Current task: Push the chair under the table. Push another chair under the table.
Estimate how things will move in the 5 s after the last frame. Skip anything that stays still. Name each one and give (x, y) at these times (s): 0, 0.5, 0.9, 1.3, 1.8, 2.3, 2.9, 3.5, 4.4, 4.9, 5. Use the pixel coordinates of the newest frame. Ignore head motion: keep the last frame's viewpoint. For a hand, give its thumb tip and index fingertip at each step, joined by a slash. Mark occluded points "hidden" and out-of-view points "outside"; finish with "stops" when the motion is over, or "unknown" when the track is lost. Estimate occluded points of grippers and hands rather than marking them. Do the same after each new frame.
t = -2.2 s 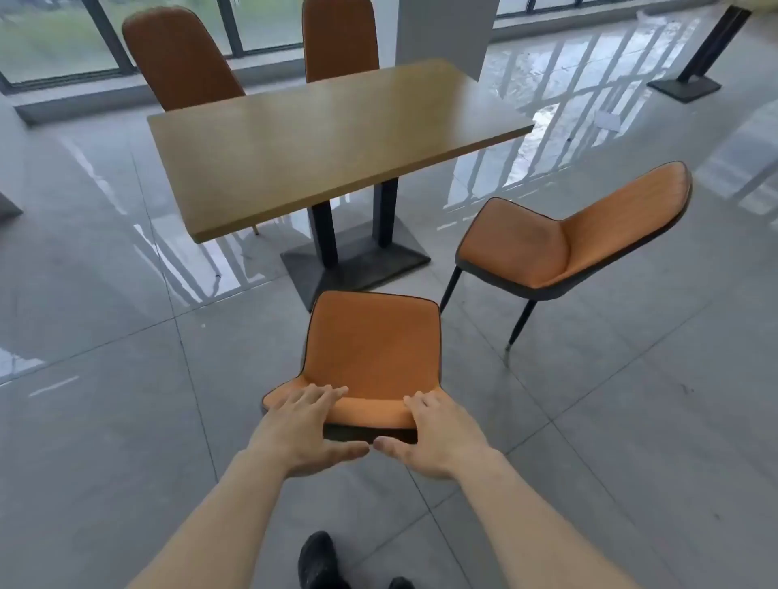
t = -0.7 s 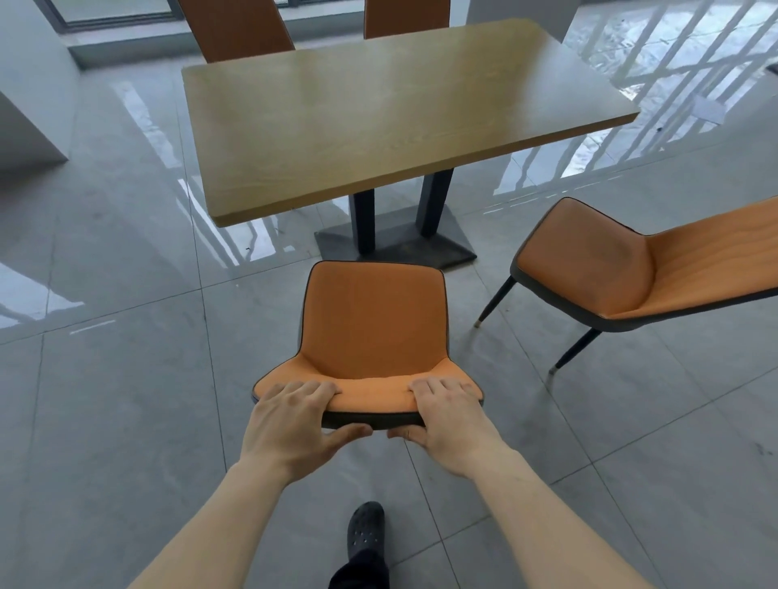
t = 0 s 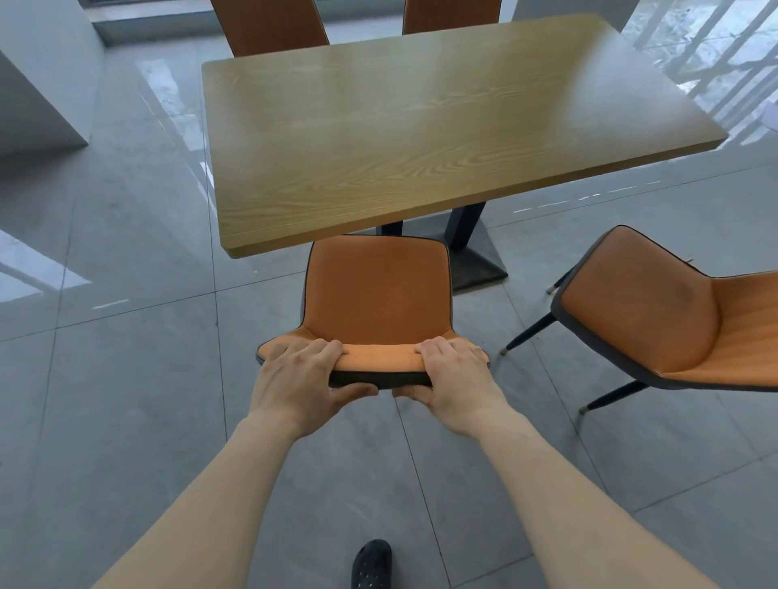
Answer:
orange padded chair: (376, 310) (374, 303) (603, 292) stops
orange padded chair: (681, 322) (681, 322) (681, 322) (681, 322) (681, 322) (681, 322) (681, 322) (689, 307) (662, 303) (669, 315) (667, 314)
left hand: (377, 383)/(346, 358) (373, 372)/(342, 347) (426, 365)/(385, 313) outside/(728, 316) outside outside outside outside outside outside outside
right hand: (394, 383)/(415, 346) (389, 375)/(412, 336) (458, 377)/(496, 325) outside outside outside outside outside outside outside outside

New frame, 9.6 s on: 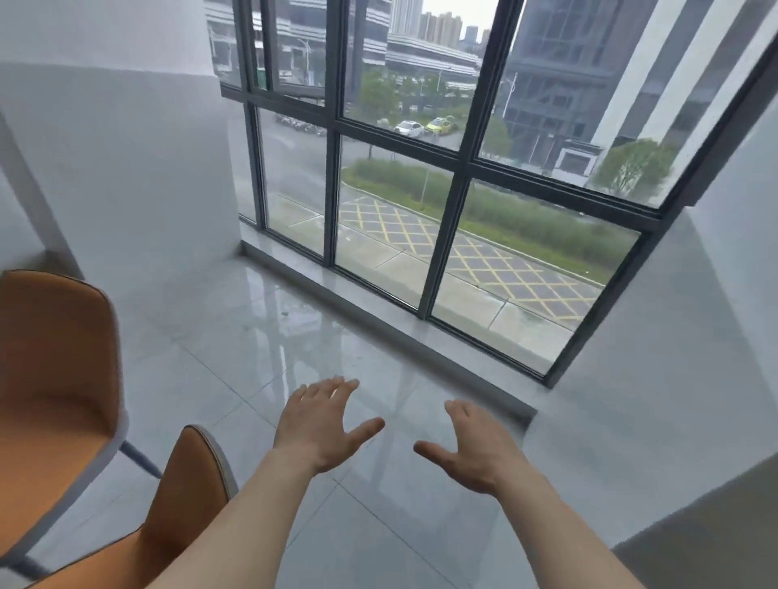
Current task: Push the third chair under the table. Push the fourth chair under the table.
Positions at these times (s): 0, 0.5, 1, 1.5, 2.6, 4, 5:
orange padded chair: (164, 528) (164, 528) (164, 528) (160, 556) outside outside outside
left hand: (380, 415)/(357, 373) (244, 309)/(212, 302) (131, 398)/(59, 446) (239, 468)/(200, 537) (144, 575)/outside (16, 516)/outside (24, 241)/outside
right hand: (416, 441)/(446, 398) (275, 313)/(288, 292) (155, 382)/(128, 373) (236, 472)/(189, 481) (139, 555)/(106, 569) (29, 488)/outside (40, 232)/(15, 226)

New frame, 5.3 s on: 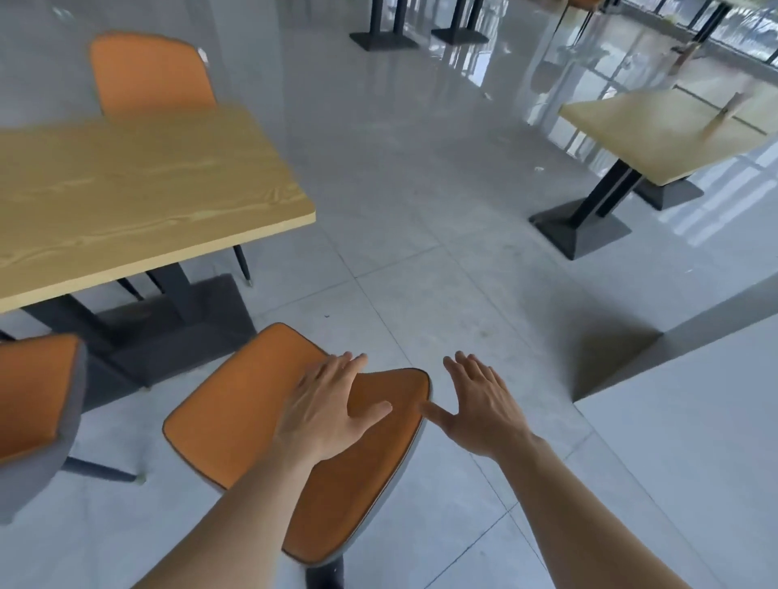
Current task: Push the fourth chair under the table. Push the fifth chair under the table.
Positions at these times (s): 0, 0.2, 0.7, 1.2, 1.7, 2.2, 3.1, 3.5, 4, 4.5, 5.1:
orange padded chair: (298, 437) (298, 437) (299, 435) (298, 429) (273, 390) (243, 353) (235, 363) stops
left hand: (388, 400)/(364, 352) (370, 396)/(338, 357) (390, 483)/(338, 463) (369, 474)/(337, 464) (309, 431)/(283, 417) (245, 377)/(231, 366) (212, 401)/(208, 385) (215, 402)/(208, 387) (220, 407)/(207, 386) (45, 432)/(22, 400) outside
right hand: (416, 398)/(448, 350) (392, 396)/(412, 344) (395, 469)/(375, 410) (386, 456)/(363, 396) (329, 419)/(333, 371) (267, 368)/(288, 332) (238, 396)/(281, 359) (241, 397)/(279, 356) (240, 396)/(279, 360) (110, 392)/(157, 344) outside

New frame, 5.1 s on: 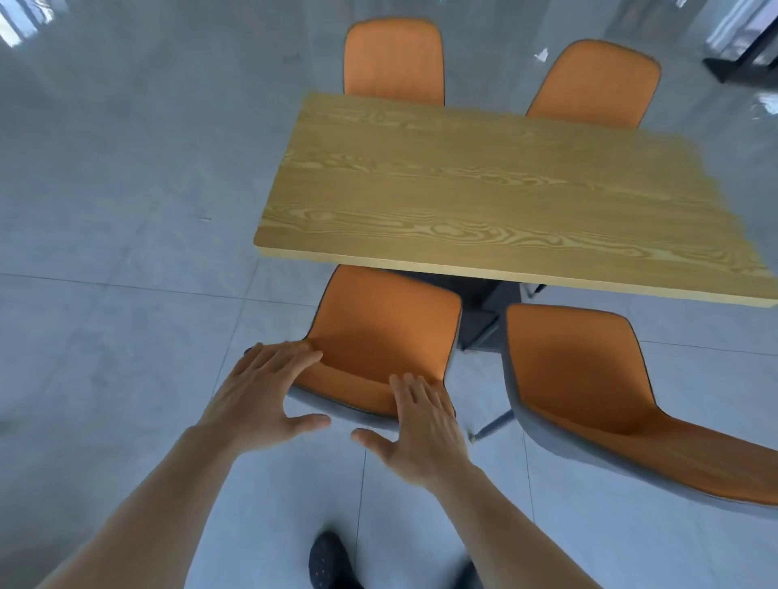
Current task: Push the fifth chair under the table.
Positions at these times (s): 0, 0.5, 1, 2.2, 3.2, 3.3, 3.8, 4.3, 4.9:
orange padded chair: (374, 350) (376, 353) (393, 368) (403, 375) (399, 377) (425, 284) stops
left hand: (331, 418)/(320, 350) (331, 409)/(323, 365) (381, 443)/(362, 399) (395, 458)/(373, 413) (392, 464)/(370, 403) (369, 437)/(349, 378) (32, 247)/(36, 215) outside outside
right hand: (355, 429)/(395, 371) (360, 413)/(391, 387) (414, 441)/(432, 409) (427, 455)/(442, 418) (418, 443)/(438, 401) (394, 426)/(420, 380) (91, 248)/(157, 218) (4, 85)/(56, 74) outside

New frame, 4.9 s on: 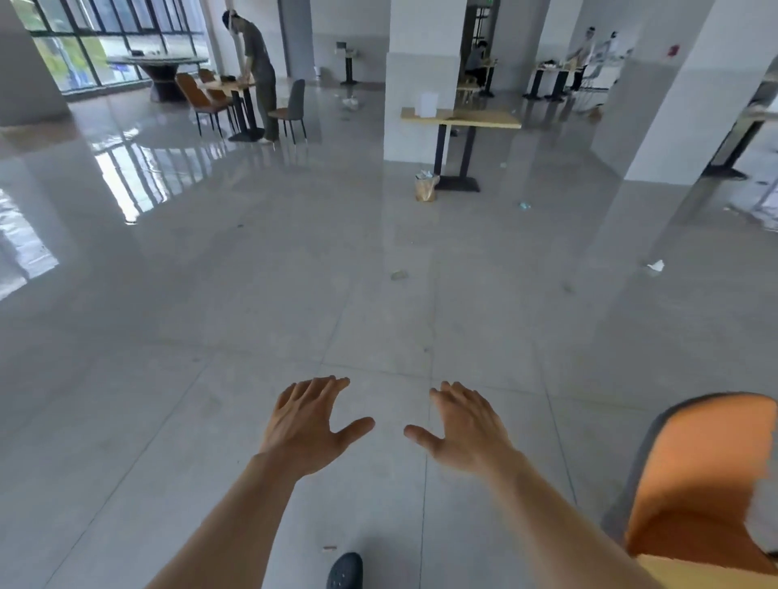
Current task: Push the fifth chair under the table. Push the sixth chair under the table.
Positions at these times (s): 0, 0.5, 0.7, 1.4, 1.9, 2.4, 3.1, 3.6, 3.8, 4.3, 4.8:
orange padded chair: (699, 480) (699, 480) (699, 480) (699, 480) (699, 480) (749, 491) (761, 457) stops
left hand: (372, 416)/(349, 373) (482, 268)/(474, 256) (538, 257)/(533, 246) (769, 272)/outside outside (735, 393)/(758, 436) (767, 366)/outside (762, 368)/(775, 407) (762, 367)/(773, 406) stops
right hand: (408, 425)/(434, 385) (513, 286)/(537, 281) (568, 273)/(591, 273) outside outside (729, 390)/(714, 444) (757, 366)/(722, 394) (754, 365)/(719, 397) stops

